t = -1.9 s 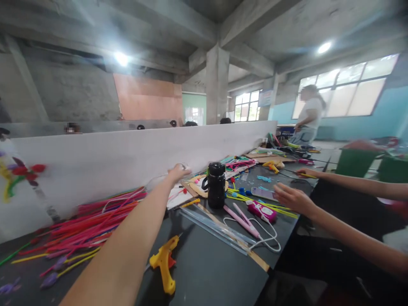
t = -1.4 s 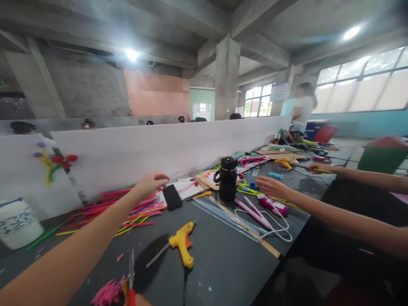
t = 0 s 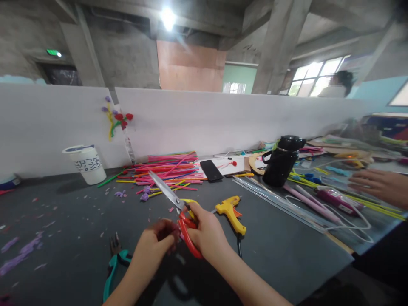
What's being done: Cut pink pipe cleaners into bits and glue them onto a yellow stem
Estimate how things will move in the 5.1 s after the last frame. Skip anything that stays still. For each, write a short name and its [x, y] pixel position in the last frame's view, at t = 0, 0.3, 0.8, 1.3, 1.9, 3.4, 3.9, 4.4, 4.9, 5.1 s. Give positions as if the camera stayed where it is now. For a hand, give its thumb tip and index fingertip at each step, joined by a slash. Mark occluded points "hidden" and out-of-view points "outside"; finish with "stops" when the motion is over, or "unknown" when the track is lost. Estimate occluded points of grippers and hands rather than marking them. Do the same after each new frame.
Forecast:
red and yellow handled scissors: hidden [195, 209] [186, 226] [190, 235] [188, 235] [190, 228] [194, 213] [190, 217] [186, 226] [188, 232]
small pink pipe cleaner piece: [175, 233] [177, 231] [155, 211] [154, 209] [152, 210] [155, 209] [181, 232] [184, 234] [158, 211] [155, 211]
left hand: [179, 234]/[180, 232] [176, 222]/[175, 224] [158, 211]/[158, 214] [155, 211]/[156, 213] [154, 213]/[155, 213] [157, 209]/[157, 211] [185, 234]/[185, 242] [186, 239]/[186, 238] [161, 214]/[160, 214] [158, 212]/[158, 211]

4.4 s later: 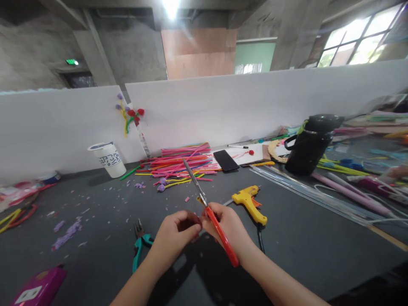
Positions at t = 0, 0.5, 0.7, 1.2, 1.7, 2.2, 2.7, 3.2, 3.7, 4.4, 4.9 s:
red and yellow handled scissors: [207, 207] [202, 215] [205, 221] [206, 222] [207, 222] [206, 221] [211, 203] [207, 208] [205, 211] [206, 223] [206, 223]
small pink pipe cleaner piece: [201, 223] [174, 201] [171, 200] [171, 200] [173, 201] [171, 199] [194, 216] [203, 229] [185, 206] [174, 202] [175, 203]
left hand: [203, 227]/[204, 226] [177, 203]/[176, 203] [174, 201]/[174, 200] [175, 202]/[176, 202] [175, 201]/[175, 202] [173, 201]/[174, 200] [198, 218]/[198, 222] [206, 230]/[205, 231] [189, 210]/[188, 212] [178, 206]/[179, 204] [178, 204]/[180, 202]
right hand: [204, 222]/[206, 224] [203, 226]/[206, 221] [203, 229]/[212, 224] [205, 232]/[216, 227] [205, 231]/[217, 228] [204, 232]/[217, 229] [202, 215]/[206, 220] [205, 225]/[207, 226] [198, 229]/[207, 223] [201, 238]/[214, 228] [201, 237]/[215, 231]

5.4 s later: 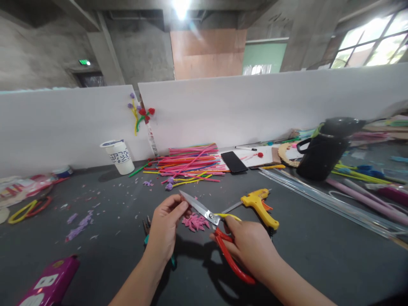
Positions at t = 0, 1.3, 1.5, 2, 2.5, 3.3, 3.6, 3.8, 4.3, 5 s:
red and yellow handled scissors: [215, 223] [222, 206] [220, 206] [214, 219] [213, 224] [213, 224] [213, 223] [221, 216] [214, 223] [214, 224]
small pink pipe cleaner piece: [186, 200] [217, 228] [214, 226] [191, 206] [185, 200] [185, 201] [185, 200] [190, 201] [186, 200] [184, 200]
left hand: [189, 201]/[188, 201] [221, 230]/[219, 235] [219, 230]/[215, 232] [195, 207]/[193, 209] [188, 205]/[186, 204] [188, 204]/[186, 203] [188, 201]/[186, 200] [193, 204]/[191, 203] [187, 203]/[188, 200] [186, 202]/[187, 201]
right hand: [213, 232]/[227, 234] [213, 223]/[217, 225] [213, 219]/[217, 224] [209, 238]/[219, 227] [209, 237]/[221, 232] [210, 235]/[221, 234] [212, 232]/[223, 235] [214, 226]/[226, 231] [212, 236]/[224, 234] [212, 232]/[224, 235]

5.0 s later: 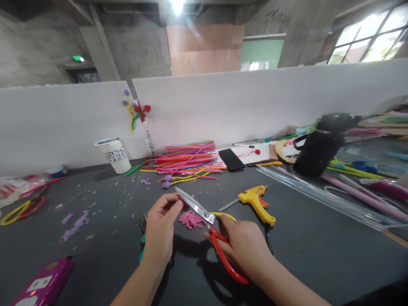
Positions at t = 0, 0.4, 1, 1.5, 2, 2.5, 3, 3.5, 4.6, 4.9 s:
red and yellow handled scissors: [211, 221] [222, 207] [222, 208] [216, 220] [212, 222] [213, 223] [211, 223] [210, 224] [225, 213] [223, 214]
small pink pipe cleaner piece: [180, 198] [204, 213] [210, 222] [191, 202] [187, 205] [183, 202] [182, 199] [182, 198] [213, 226] [207, 218]
left hand: [182, 200]/[183, 199] [204, 214]/[205, 215] [214, 224]/[216, 231] [194, 205]/[193, 206] [190, 206]/[190, 206] [185, 202]/[185, 202] [183, 201]/[183, 199] [183, 200]/[183, 198] [214, 226]/[217, 231] [208, 220]/[206, 222]
right hand: [209, 230]/[221, 232] [211, 217]/[219, 225] [210, 222]/[210, 221] [208, 235]/[219, 230] [206, 235]/[218, 229] [206, 238]/[220, 232] [205, 236]/[216, 232] [206, 232]/[217, 234] [214, 224]/[216, 227] [214, 226]/[218, 227]

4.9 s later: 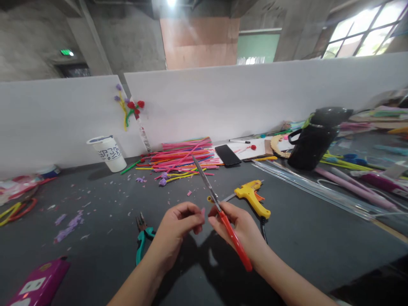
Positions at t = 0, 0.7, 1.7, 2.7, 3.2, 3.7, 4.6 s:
red and yellow handled scissors: [219, 209] [205, 219] [203, 220] [200, 222] [199, 222] [200, 222] [208, 215]
small pink pipe cleaner piece: [203, 213] [175, 196] [172, 195] [167, 196] [167, 196] [167, 196] [170, 195]
left hand: [204, 216]/[202, 217] [177, 199]/[177, 197] [175, 197]/[175, 196] [171, 197]/[170, 198] [171, 198]/[171, 200] [171, 198]/[172, 199] [174, 196]/[174, 199]
right hand: [210, 221]/[214, 222] [200, 229]/[213, 227] [196, 232]/[212, 228] [193, 234]/[206, 230] [193, 234]/[207, 232] [194, 234]/[208, 232] [201, 222]/[214, 229]

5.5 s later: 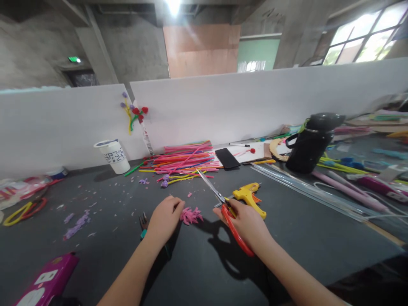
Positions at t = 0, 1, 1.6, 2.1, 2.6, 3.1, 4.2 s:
red and yellow handled scissors: [224, 203] [225, 198] [235, 189] [210, 202] [207, 203] [210, 212] [206, 216]
small pink pipe cleaner piece: hidden [216, 213] [223, 204] [207, 215] [180, 195] [178, 196] [173, 195]
left hand: [184, 204]/[187, 213] [218, 213]/[217, 220] [219, 223]/[216, 231] [208, 219]/[209, 221] [185, 197]/[184, 197] [181, 196]/[181, 196] [177, 196]/[179, 195]
right hand: [216, 208]/[226, 215] [216, 207]/[220, 213] [227, 202]/[228, 203] [209, 215]/[210, 213] [214, 218]/[216, 212] [209, 225]/[219, 219] [204, 229]/[216, 223]

